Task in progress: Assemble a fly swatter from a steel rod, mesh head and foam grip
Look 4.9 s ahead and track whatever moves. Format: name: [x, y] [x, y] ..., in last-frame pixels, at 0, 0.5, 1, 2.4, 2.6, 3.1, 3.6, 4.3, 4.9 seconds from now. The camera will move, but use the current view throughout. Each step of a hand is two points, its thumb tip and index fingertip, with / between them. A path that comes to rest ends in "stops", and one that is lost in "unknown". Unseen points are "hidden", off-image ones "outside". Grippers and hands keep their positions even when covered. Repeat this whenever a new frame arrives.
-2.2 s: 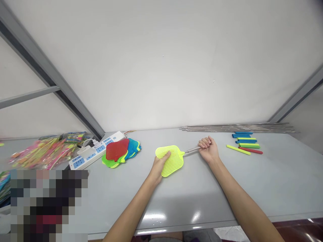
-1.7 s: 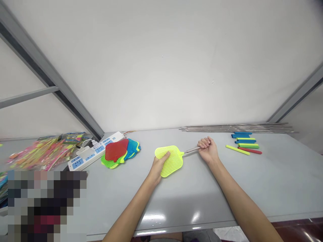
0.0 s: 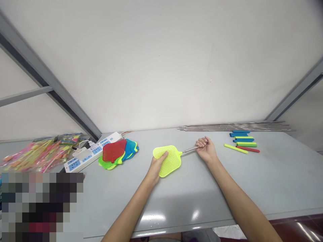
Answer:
neon yellow mesh swatter head: [167, 161] [167, 161] [163, 157] [153, 164] [153, 165] [153, 166] [149, 172] stops
steel rod: [194, 149] [195, 149] [191, 147] [184, 151] [184, 151] [184, 152] [180, 153] stops
neon yellow foam grip: [236, 149] [236, 149] [236, 149] [236, 149] [236, 149] [236, 149] [236, 149] [237, 149] [222, 144]
left hand: [168, 152]/[170, 150] [168, 153]/[170, 151] [161, 150]/[155, 144] [170, 157]/[171, 156] [171, 157]/[171, 158] [172, 158]/[172, 159] [174, 159]/[175, 161] stops
right hand: [205, 137]/[207, 143] [205, 137]/[207, 142] [203, 137]/[204, 140] [195, 139]/[194, 142] [195, 139]/[194, 142] [195, 139]/[194, 143] [191, 139]/[187, 143] [225, 140]/[230, 137] [208, 139]/[211, 138]

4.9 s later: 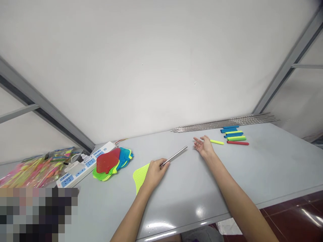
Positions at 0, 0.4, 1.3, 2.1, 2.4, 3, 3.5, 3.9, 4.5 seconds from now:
steel rod: [175, 156] [175, 156] [174, 157] [174, 156] [174, 156] [172, 154] [168, 152] stops
neon yellow foam grip: [213, 141] [214, 138] [211, 141] [187, 139] [186, 139] [185, 139] [187, 139] [183, 140] [180, 143]
left hand: [169, 162]/[169, 167] [169, 163]/[170, 166] [168, 163]/[169, 168] [168, 163]/[169, 167] [168, 162]/[169, 164] [167, 161]/[168, 162] stops
right hand: [200, 139]/[203, 137] [207, 135]/[207, 136] [208, 137]/[207, 138] [185, 141]/[183, 140] [185, 141]/[183, 140] [185, 141]/[183, 139] [185, 140]/[180, 138] [183, 141]/[177, 142] [186, 139]/[191, 132]

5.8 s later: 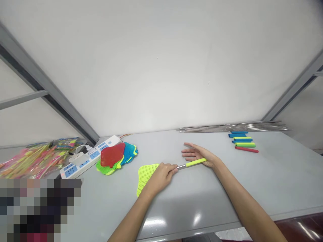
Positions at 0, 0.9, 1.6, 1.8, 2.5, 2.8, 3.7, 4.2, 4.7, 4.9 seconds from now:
neon yellow mesh swatter head: [149, 179] [148, 180] [149, 176] [149, 175] [148, 176] [148, 176] [147, 175] stops
steel rod: [183, 166] [183, 167] [184, 164] [183, 163] [179, 162] stops
neon yellow foam grip: [196, 162] [190, 165] [192, 162] [191, 160] [187, 158] stops
left hand: [177, 169]/[180, 171] [178, 169]/[181, 170] [178, 166]/[181, 165] [178, 165]/[181, 165] [176, 164]/[179, 163] [176, 164]/[179, 163] [176, 163]/[177, 164] stops
right hand: [192, 144]/[185, 144] [187, 148]/[181, 147] [191, 144]/[184, 144] [192, 143]/[184, 144] [188, 154]/[183, 148] [188, 154]/[183, 148] [187, 152]/[183, 146] [187, 152]/[182, 148] [187, 157]/[183, 158] [186, 156]/[183, 158]

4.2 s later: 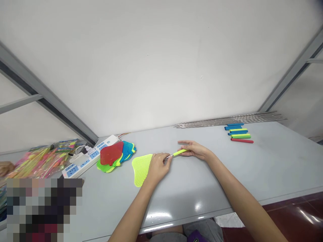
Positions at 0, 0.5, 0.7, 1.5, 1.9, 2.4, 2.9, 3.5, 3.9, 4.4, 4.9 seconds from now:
neon yellow mesh swatter head: [144, 169] [143, 169] [144, 169] [147, 153] [148, 146] [148, 146] [149, 146] stops
steel rod: [174, 155] [173, 156] [173, 155] [175, 149] [176, 146] [176, 147] [177, 146] stops
neon yellow foam grip: [182, 152] [181, 153] [181, 153] [184, 147] [186, 145] [186, 146] [186, 145] stops
left hand: [171, 157]/[172, 157] [171, 156]/[172, 157] [171, 156]/[172, 157] [146, 147]/[136, 143] [145, 145]/[141, 146] [147, 146]/[142, 146] [149, 146]/[143, 147] [150, 146]/[144, 146] stops
right hand: [183, 147]/[179, 143] [183, 152]/[180, 152] [182, 151]/[180, 152] [185, 146]/[183, 146] [186, 144]/[184, 143] [186, 145]/[184, 148] [186, 144]/[184, 146] [186, 144]/[183, 145] [186, 144]/[183, 145] [186, 144]/[184, 144] [189, 141]/[185, 141]

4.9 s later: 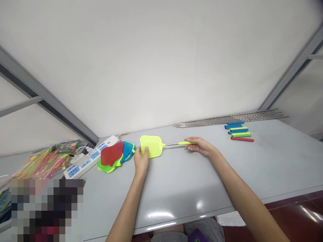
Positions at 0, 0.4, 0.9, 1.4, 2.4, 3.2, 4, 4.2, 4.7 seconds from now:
neon yellow mesh swatter head: [151, 146] [154, 146] [154, 147] [162, 145] [189, 136] stops
steel rod: [179, 144] [180, 138] [179, 140] [187, 137] [213, 133] stops
neon yellow foam grip: [188, 143] [189, 136] [188, 138] [196, 134] [221, 133] stops
left hand: [148, 147]/[146, 146] [149, 147]/[150, 147] [150, 148]/[150, 145] [157, 148]/[159, 144] [162, 152]/[164, 151] [157, 150]/[160, 150] [158, 151]/[161, 151] stops
right hand: [188, 140]/[185, 140] [193, 135]/[189, 135] [192, 135]/[188, 137] [198, 132]/[196, 132] [226, 134]/[225, 132] [208, 125]/[207, 123] [199, 129]/[201, 128] [200, 127]/[202, 127] [201, 124]/[203, 124]

